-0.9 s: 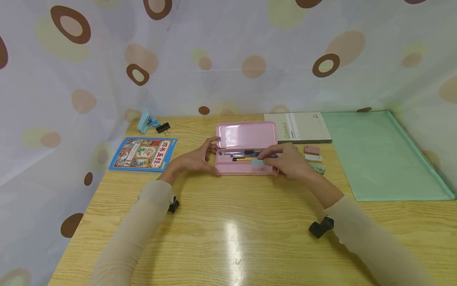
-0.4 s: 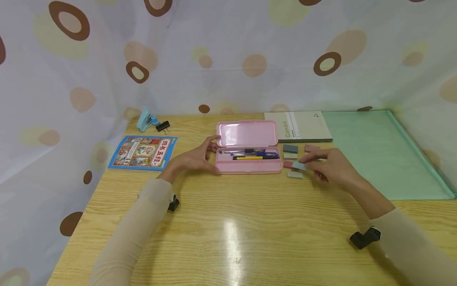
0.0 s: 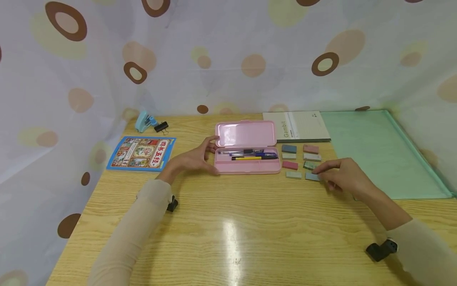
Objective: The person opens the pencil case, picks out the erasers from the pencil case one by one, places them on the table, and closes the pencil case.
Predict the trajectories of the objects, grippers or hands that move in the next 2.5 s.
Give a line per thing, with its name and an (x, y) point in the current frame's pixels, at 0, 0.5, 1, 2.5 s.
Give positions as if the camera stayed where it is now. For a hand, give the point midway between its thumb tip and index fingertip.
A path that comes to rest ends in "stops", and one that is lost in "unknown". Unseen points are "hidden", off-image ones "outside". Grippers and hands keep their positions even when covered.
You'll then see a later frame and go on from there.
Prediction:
pink pencil case: (247, 149) (247, 149) (247, 149) (247, 161)
left hand: (225, 153) (225, 153) (225, 152) (226, 162)
right hand: (319, 173) (313, 158) (285, 129) (258, 160)

